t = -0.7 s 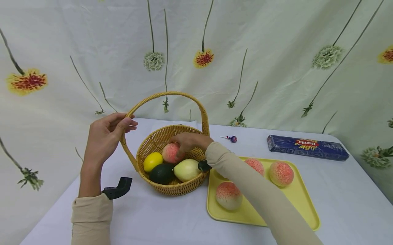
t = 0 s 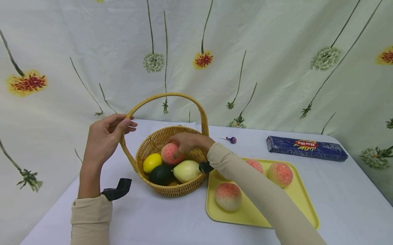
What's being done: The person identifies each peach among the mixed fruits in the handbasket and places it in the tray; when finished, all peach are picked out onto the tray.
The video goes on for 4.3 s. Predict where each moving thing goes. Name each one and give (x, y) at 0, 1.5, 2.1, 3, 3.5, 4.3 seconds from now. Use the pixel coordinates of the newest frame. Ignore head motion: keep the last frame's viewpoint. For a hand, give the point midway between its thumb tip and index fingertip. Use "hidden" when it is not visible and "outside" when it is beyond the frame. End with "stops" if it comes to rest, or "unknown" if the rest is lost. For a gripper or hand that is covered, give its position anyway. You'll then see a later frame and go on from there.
pink peach: (172, 154) (177, 149) (184, 150) (190, 152) (198, 155) (204, 158)
right hand: (163, 151) (167, 147) (173, 146) (180, 149) (187, 152) (194, 154)

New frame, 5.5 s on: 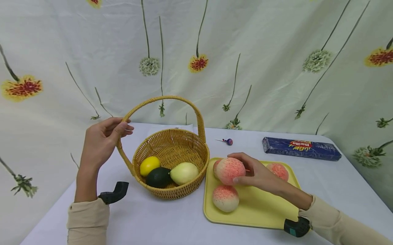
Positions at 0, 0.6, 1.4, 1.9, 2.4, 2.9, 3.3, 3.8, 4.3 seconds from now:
pink peach: (231, 171) (242, 176) (250, 186) (252, 190) (254, 196) stops
right hand: (222, 167) (233, 173) (241, 180) (243, 185) (244, 190) stops

